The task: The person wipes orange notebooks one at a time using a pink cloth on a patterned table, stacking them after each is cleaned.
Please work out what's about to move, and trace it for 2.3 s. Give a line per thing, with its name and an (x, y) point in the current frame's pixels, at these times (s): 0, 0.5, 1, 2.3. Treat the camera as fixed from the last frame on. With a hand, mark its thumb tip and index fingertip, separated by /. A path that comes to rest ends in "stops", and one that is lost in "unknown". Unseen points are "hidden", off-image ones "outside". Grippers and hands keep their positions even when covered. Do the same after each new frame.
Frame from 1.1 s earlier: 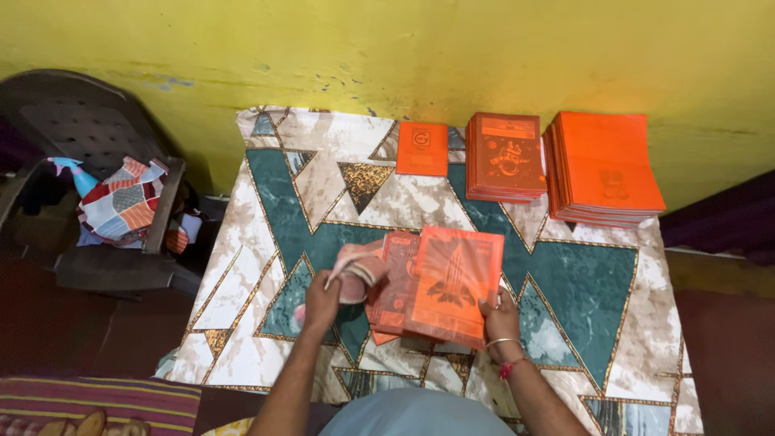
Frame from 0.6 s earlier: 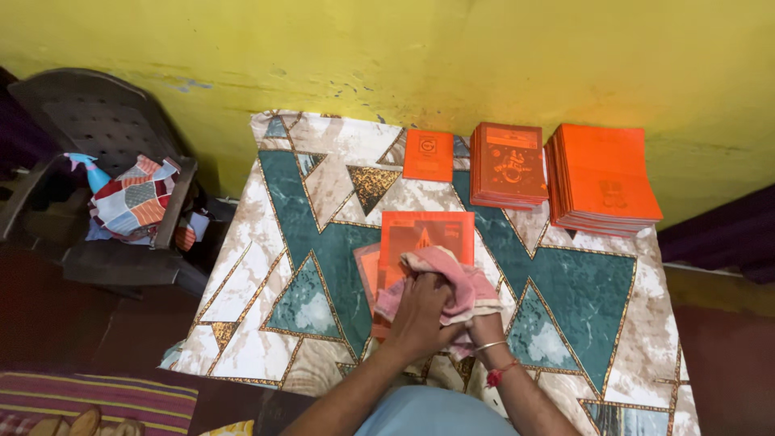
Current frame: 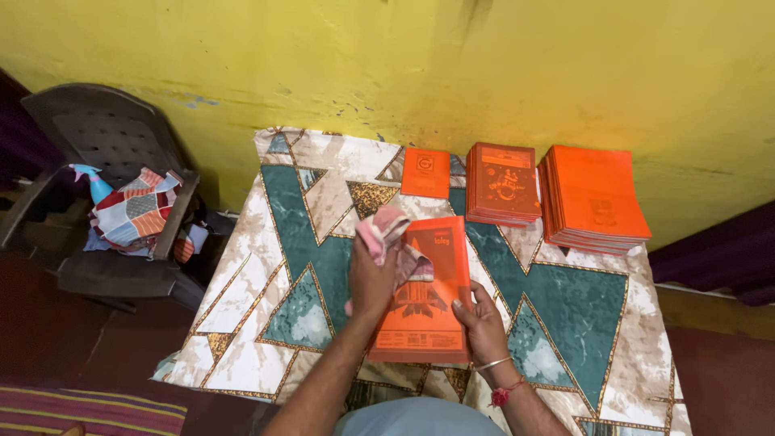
pink cloth: (390, 242) (403, 260) (481, 307) (392, 281)
orange notebook with jet picture: (421, 291) (439, 275) (510, 235) (459, 272)
left hand: (395, 245)/(365, 235) (395, 255)/(392, 265) (470, 322)/(475, 302) (411, 262)/(433, 272)
right hand: (453, 300)/(453, 281) (468, 275)/(468, 254) (495, 264)/(482, 266) (487, 258)/(485, 268)

